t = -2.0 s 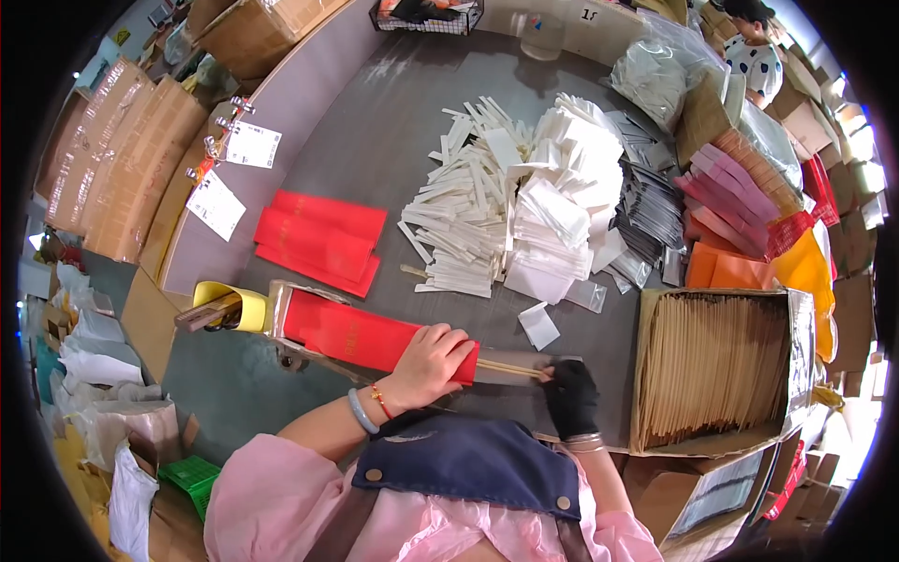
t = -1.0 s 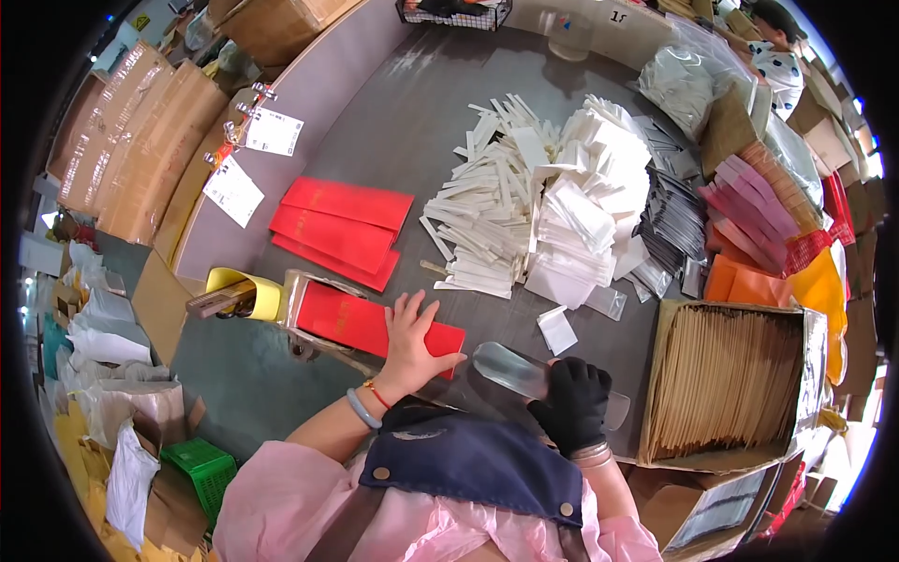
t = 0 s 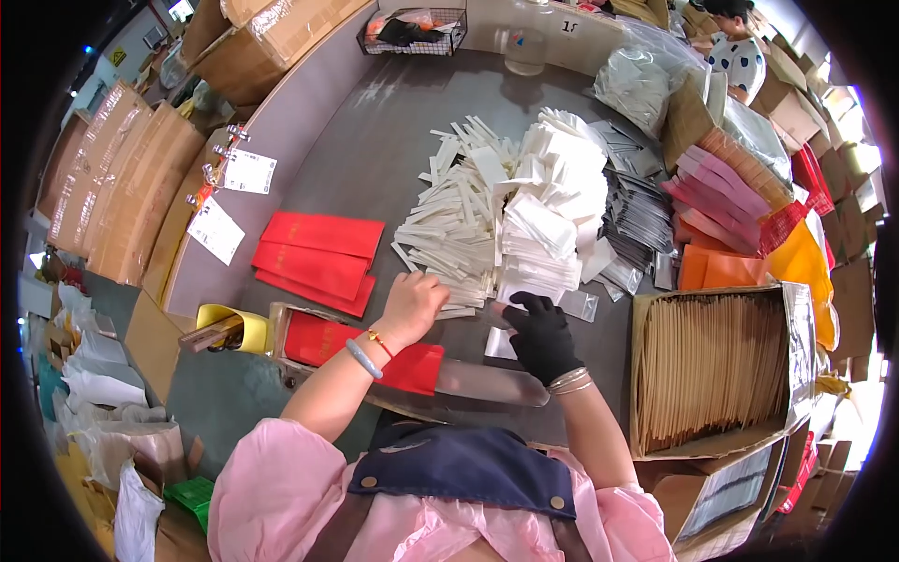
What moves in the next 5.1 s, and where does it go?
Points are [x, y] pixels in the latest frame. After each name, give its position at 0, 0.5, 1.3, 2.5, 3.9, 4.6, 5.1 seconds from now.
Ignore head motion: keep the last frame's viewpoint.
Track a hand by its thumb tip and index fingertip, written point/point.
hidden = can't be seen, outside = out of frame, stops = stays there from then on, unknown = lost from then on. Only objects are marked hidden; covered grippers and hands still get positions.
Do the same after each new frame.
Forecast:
red paper sleeve: [360, 351] [360, 351] [360, 351] [374, 354] [324, 234] stops
white napkin packet: [501, 343] [510, 345] [509, 346] [485, 378] hidden hidden hidden
left hand: [443, 303]/[441, 305] [490, 343]/[488, 339] [493, 351]/[494, 336] [460, 394]/[474, 352] [437, 347]/[430, 318] [437, 314]/[435, 313] [473, 340]/[471, 334]
right hand: [522, 336]/[506, 313] [685, 388]/[697, 376] [706, 396]/[715, 389] [507, 387]/[510, 373] [488, 354]/[503, 319] [523, 317]/[544, 290] [534, 361]/[555, 323]

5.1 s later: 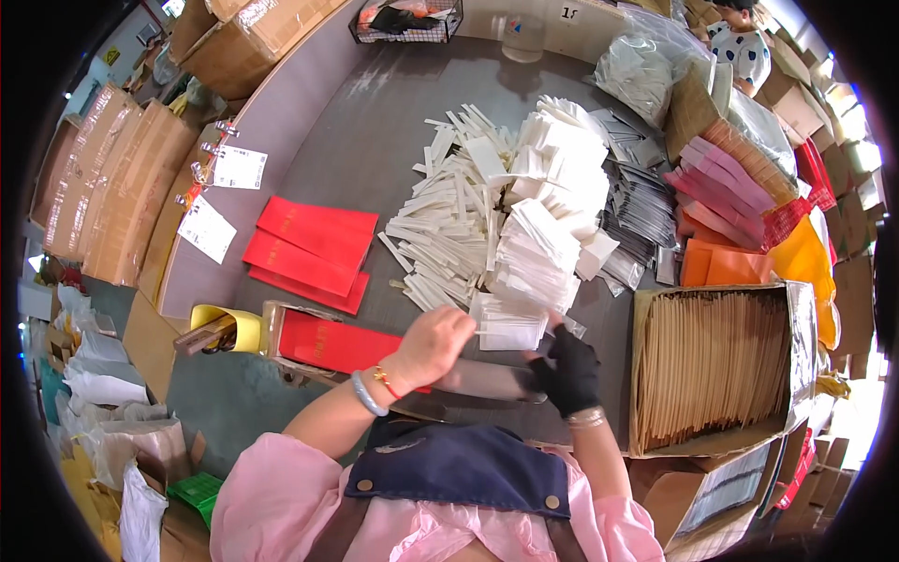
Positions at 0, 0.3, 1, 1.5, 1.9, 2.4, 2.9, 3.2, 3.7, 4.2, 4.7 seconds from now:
flat metal guide strip: [489, 379] [489, 379] [489, 379] [489, 379] [489, 379] [531, 374] [495, 383] [466, 377] [497, 378] stops
red paper sleeve: [354, 348] [354, 348] [354, 348] [360, 351] [367, 350] [314, 226] stops
white napkin packet: hidden [509, 331] [483, 378] [467, 379] hidden hidden hidden hidden hidden hidden hidden
left hand: [469, 338]/[467, 331] [489, 344]/[491, 324] [459, 386]/[465, 361] [444, 401]/[452, 354] [462, 379]/[476, 346] [393, 329]/[392, 301] [439, 371]/[408, 316] [408, 295]/[404, 266] [406, 290]/[401, 287] [464, 334]/[460, 325] [487, 338]/[490, 314]
right hand: [532, 358]/[554, 318] [680, 382]/[694, 376] [700, 389]/[710, 378] [519, 388]/[512, 373] [472, 382]/[484, 354] [522, 395]/[543, 359] [488, 405]/[502, 367] [492, 375]/[510, 339] [623, 369]/[639, 352] [691, 390]/[706, 381] [694, 394]/[704, 389]

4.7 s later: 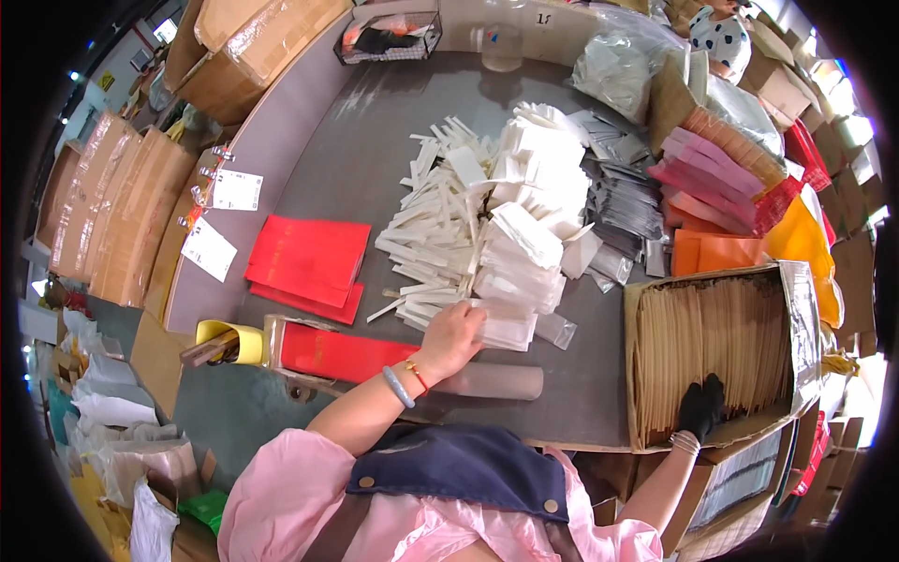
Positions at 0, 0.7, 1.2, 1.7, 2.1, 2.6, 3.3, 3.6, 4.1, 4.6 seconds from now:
flat metal guide strip: [489, 381] [489, 381] [489, 381] [489, 381] [489, 381] [522, 364] [508, 385] [500, 387] [484, 384] [484, 384]
red paper sleeve: [354, 355] [354, 355] [354, 355] [350, 360] [359, 361] [328, 316] [301, 269] stops
pair of wooden chopsticks: hidden [638, 330] [524, 343] [483, 376] hidden hidden hidden hidden hidden hidden
white napkin packet: [501, 327] [498, 330] [475, 382] [467, 375] hidden hidden hidden hidden hidden hidden
left hand: [476, 345]/[478, 321] [476, 342]/[477, 330] [452, 389]/[459, 372] [432, 401]/[435, 357] [454, 393]/[465, 354] [404, 342]/[404, 340] [434, 376]/[402, 327] [433, 375]/[401, 326] [420, 326]/[418, 324] [475, 336]/[477, 324]
right hand: [691, 385]/[701, 379] [643, 369]/[640, 372] [568, 377]/[564, 363] [524, 391]/[520, 379] [471, 383]/[478, 364] [524, 393]/[536, 368] [507, 404]/[519, 368] [495, 409]/[506, 370] [593, 365]/[607, 349] [691, 383]/[703, 376]

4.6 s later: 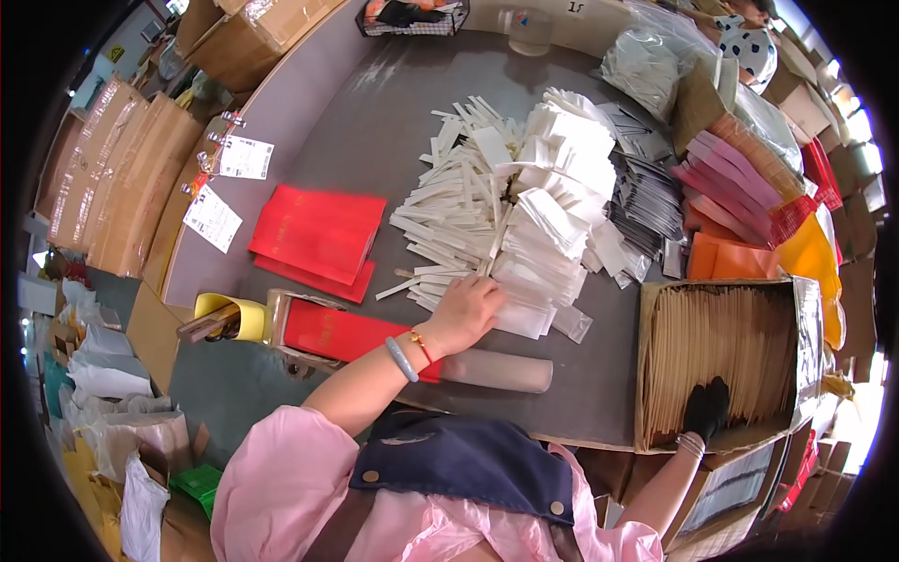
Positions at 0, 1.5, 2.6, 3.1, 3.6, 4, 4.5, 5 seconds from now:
flat metal guide strip: [496, 371] [496, 371] [542, 361] [515, 378] [507, 370] stops
red paper sleeve: [358, 339] [363, 339] [317, 234] stops
white napkin packet: [520, 315] [496, 372] hidden hidden hidden hidden hidden hidden
left hand: [493, 321]/[497, 308] [456, 378]/[463, 343] [393, 309]/[401, 291] [447, 363]/[418, 310] [388, 289]/[387, 284] [482, 325]/[480, 318] [485, 335]/[481, 318] [484, 336]/[478, 326]
right hand: [701, 389]/[713, 383] [561, 388]/[557, 372] [536, 386]/[559, 353] [504, 399]/[522, 359] [603, 361]/[622, 345] [706, 385]/[717, 378] [701, 385]/[712, 377] [716, 388]/[723, 385]

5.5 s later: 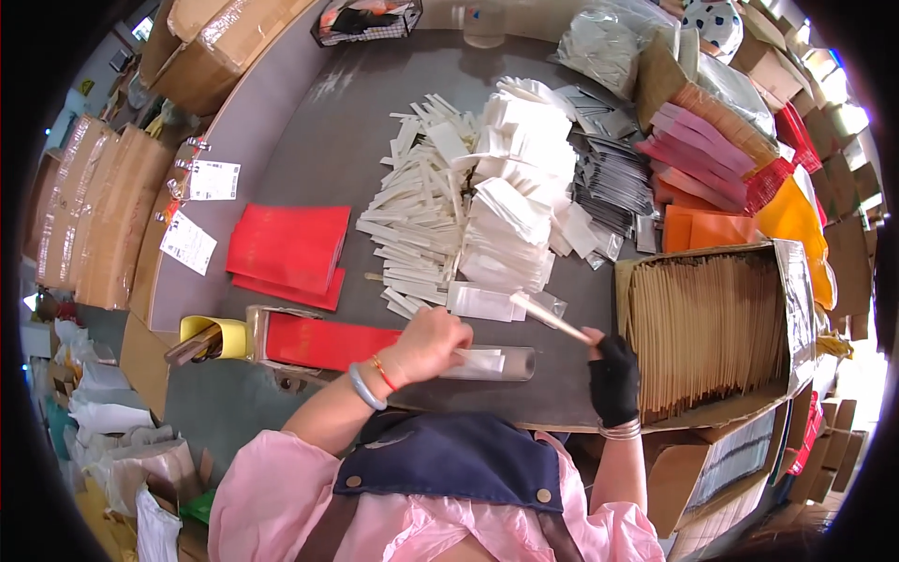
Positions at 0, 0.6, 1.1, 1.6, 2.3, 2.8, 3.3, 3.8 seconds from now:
flat metal guide strip: [506, 364] [506, 364] [497, 359] [509, 362] [479, 369] stops
red paper sleeve: [337, 346] [350, 346] [350, 347] [288, 232] stops
pair of wooden chopsticks: [553, 319] [480, 355] hidden hidden hidden hidden hidden hidden
white napkin packet: hidden hidden hidden hidden hidden [494, 303] [489, 305] [471, 370]
left hand: [458, 362]/[459, 343] [445, 386]/[451, 340] [439, 366]/[454, 355] [426, 357]/[394, 307] [428, 312]/[428, 309] [464, 313]/[466, 300] [470, 329]/[461, 317] [429, 385]/[431, 342]
right hand: [595, 348]/[592, 335] [514, 365]/[512, 354] [492, 379]/[502, 339] [502, 385]/[520, 348] [567, 345]/[581, 322] [692, 360]/[701, 353] [717, 363]/[722, 361] [528, 384]/[523, 369]

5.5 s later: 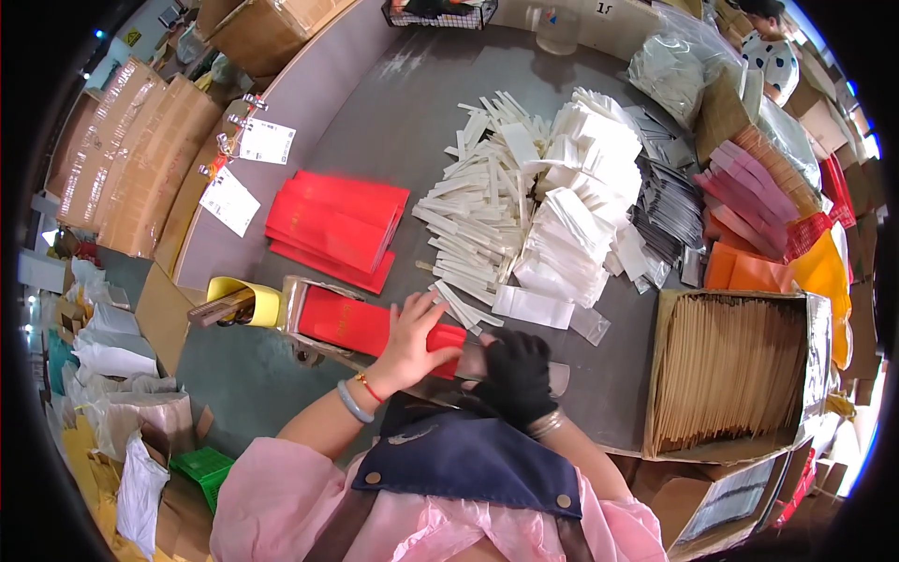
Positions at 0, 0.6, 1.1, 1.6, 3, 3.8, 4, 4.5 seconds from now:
flat metal guide strip: [508, 368] [527, 372] [527, 372] [527, 372] [527, 372] [527, 372] [543, 364] [544, 376]
red paper sleeve: [377, 329] [376, 329] [376, 329] [376, 329] [378, 334] [413, 340] [407, 338] [328, 218]
white napkin packet: hidden hidden [537, 305] [533, 344] [520, 376] hidden hidden hidden
left hand: [457, 346]/[440, 299] [475, 310]/[472, 306] [510, 314]/[516, 295] [509, 359]/[508, 343] [493, 371]/[508, 361] [485, 381]/[504, 341] [487, 371]/[502, 361] [458, 356]/[439, 301]
right hand: [475, 381]/[491, 341] [713, 399]/[724, 394] [708, 393]/[715, 391] [709, 392]/[716, 391] [661, 387]/[660, 381] [511, 373]/[523, 361] [517, 380]/[534, 344] [527, 394]/[552, 359]

